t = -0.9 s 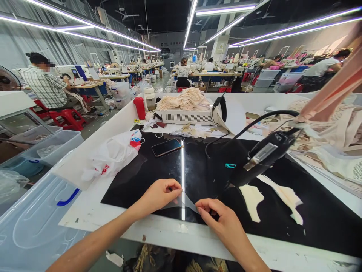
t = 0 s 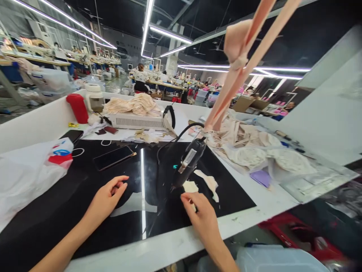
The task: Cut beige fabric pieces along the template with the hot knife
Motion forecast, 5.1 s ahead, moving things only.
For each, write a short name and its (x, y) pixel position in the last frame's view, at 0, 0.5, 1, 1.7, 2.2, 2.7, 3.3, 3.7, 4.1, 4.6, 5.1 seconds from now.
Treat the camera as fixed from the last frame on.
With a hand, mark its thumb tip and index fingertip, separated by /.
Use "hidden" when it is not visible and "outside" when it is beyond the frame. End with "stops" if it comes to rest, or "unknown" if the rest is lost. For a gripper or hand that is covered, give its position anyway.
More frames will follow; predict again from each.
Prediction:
sheer fabric piece: hidden hidden hidden (221, 179) (225, 185) (227, 194) (249, 207) (208, 215) (156, 231) (135, 230) (131, 239)
stack of beige fabric pieces: (210, 183) (203, 176) (202, 174) (210, 183) (210, 183) (210, 183) (209, 182) (211, 187) stops
left hand: (127, 184)/(128, 180) (129, 185)/(128, 180) (129, 186)/(129, 182) (129, 185)/(129, 181) (128, 185)/(129, 180) (201, 207)/(215, 199) (200, 200)/(213, 194) (208, 210)/(204, 215) (149, 218)/(140, 227) (118, 212)/(108, 230) (111, 225)/(109, 236)
right hand: (184, 197)/(181, 198) (207, 172)/(206, 174) (202, 172)/(206, 169) (230, 166)/(226, 170) (235, 173)/(231, 177) (240, 183)/(233, 185) (263, 191)/(253, 194) (209, 206)/(203, 212) (165, 225)/(158, 223) (150, 231)/(160, 250) (151, 233)/(144, 240)

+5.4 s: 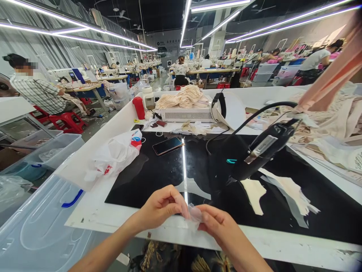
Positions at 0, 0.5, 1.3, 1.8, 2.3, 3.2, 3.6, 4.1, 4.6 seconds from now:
sheer fabric piece: (194, 216) (189, 210) (189, 208) (193, 209) (192, 209) (191, 210) (192, 196) (191, 187) (191, 187)
left hand: (182, 207)/(179, 210) (180, 195)/(183, 191) (182, 195)/(187, 197) (168, 213)/(168, 217) (186, 216)/(187, 216) (185, 214)/(182, 213) (191, 193)/(187, 197) (186, 183)/(184, 184) (187, 187)/(184, 190)
right hand: (199, 208)/(189, 214) (193, 205)/(195, 216) (194, 198)/(196, 208) (198, 198)/(202, 211) (192, 203)/(196, 216) (193, 201)/(196, 214) (200, 192)/(200, 190) (198, 188)/(192, 186) (198, 191)/(192, 186)

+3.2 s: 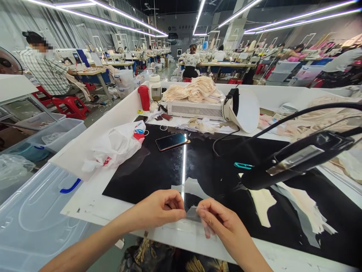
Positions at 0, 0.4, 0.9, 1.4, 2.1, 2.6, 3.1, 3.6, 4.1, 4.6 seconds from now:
sheer fabric piece: (192, 187) (192, 187) (193, 185) (193, 186) (193, 187) (193, 187) (195, 185) (195, 184) (195, 184) (201, 193)
sheer fabric piece: (193, 214) (195, 199) (193, 188) (193, 187) (193, 188) (193, 188) (195, 185) (195, 185) (195, 184) (201, 192)
left hand: (186, 218)/(182, 215) (194, 196)/(189, 198) (188, 182)/(186, 183) (188, 186)/(185, 189) (188, 186)/(186, 189) (188, 186)/(187, 186) (192, 189)/(195, 189) (193, 192)/(196, 190) (197, 194)/(197, 189) (202, 205)/(197, 192)
right hand: (197, 206)/(198, 219) (205, 196)/(203, 193) (201, 190)/(195, 187) (200, 192)/(194, 186) (199, 193)/(194, 186) (200, 192)/(195, 189) (199, 192)/(196, 189) (198, 192)/(195, 187) (198, 192)/(195, 186) (269, 185)/(337, 162)

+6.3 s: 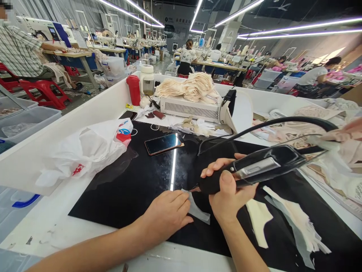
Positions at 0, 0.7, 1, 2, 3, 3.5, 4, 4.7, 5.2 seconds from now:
black electric hot knife: (252, 169) (244, 169) (242, 168) (289, 198) (302, 210) (301, 210) (303, 218) (245, 186) (220, 177)
sheer fabric piece: (194, 208) (193, 208) (193, 208) (192, 204) (186, 196) (187, 197) (186, 196) (178, 200) (174, 204)
sheer fabric piece: (194, 208) (193, 208) (193, 208) (192, 204) (186, 196) (187, 197) (186, 196) (178, 200) (174, 204)
left hand: (194, 222)/(188, 205) (194, 221)/(189, 205) (195, 221)/(189, 205) (193, 219)/(192, 206) (201, 226)/(202, 219) (200, 226)/(202, 220) (200, 227)/(203, 221) (164, 203)/(166, 199) (159, 209)/(164, 204)
right hand: (219, 167)/(236, 158) (213, 165)/(230, 157) (214, 167)/(228, 156) (252, 198)/(262, 179) (257, 204)/(271, 188) (255, 202)/(269, 190) (256, 210)/(269, 196) (205, 188)/(222, 171) (187, 180)/(202, 164)

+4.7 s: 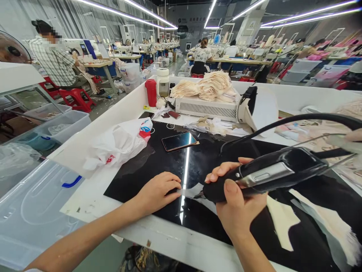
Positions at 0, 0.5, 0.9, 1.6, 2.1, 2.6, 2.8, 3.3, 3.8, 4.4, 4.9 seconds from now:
black electric hot knife: (263, 175) (237, 167) (244, 173) (233, 166) (232, 165) (233, 169) (242, 171) (274, 179) (266, 177) (259, 179) (257, 187)
sheer fabric piece: (194, 192) (190, 195) (191, 198) (190, 196) (190, 197) (188, 197) (190, 198) (198, 205) (200, 207) stops
sheer fabric piece: (194, 192) (190, 195) (191, 198) (190, 196) (190, 197) (188, 197) (190, 198) (198, 205) (200, 207) stops
left hand: (181, 194)/(183, 191) (176, 197)/(181, 195) (177, 199)/(182, 196) (177, 201)/(182, 197) (177, 202)/(182, 197) (174, 193)/(179, 193) (176, 198)/(183, 194) (187, 208)/(195, 201) (187, 220)/(203, 198) (186, 222)/(203, 197) (186, 223)/(203, 197)
right hand: (223, 176)/(240, 162) (205, 168)/(220, 156) (210, 175)/(223, 162) (203, 170)/(216, 158) (203, 168)/(216, 157) (201, 172)/(213, 160) (207, 173)/(220, 159) (236, 177)/(249, 163) (227, 178)/(240, 163) (223, 177)/(238, 165) (221, 186)/(233, 171)

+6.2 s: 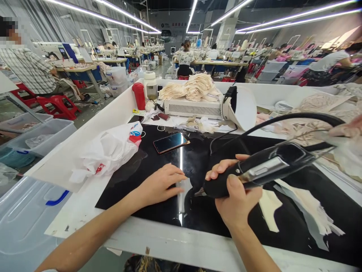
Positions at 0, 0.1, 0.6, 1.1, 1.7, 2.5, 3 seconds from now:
black electric hot knife: (257, 169) (252, 165) (243, 163) (242, 167) (241, 180) (266, 179) (255, 176)
sheer fabric piece: (184, 190) (184, 191) (183, 191) (183, 192) (184, 192) (191, 193) (187, 204)
sheer fabric piece: (184, 190) (184, 191) (183, 191) (183, 192) (184, 192) (191, 193) (187, 204)
left hand: (183, 191)/(187, 181) (186, 207)/(192, 185) (186, 215)/(193, 187) (186, 216)/(194, 188) (185, 216)/(195, 187) (183, 202)/(186, 200) (188, 214)/(195, 204)
right hand: (226, 172)/(237, 158) (220, 167)/(232, 155) (212, 166)/(225, 155) (212, 168)/(224, 156) (211, 182)/(221, 166) (233, 179)/(245, 166) (223, 181)/(234, 165)

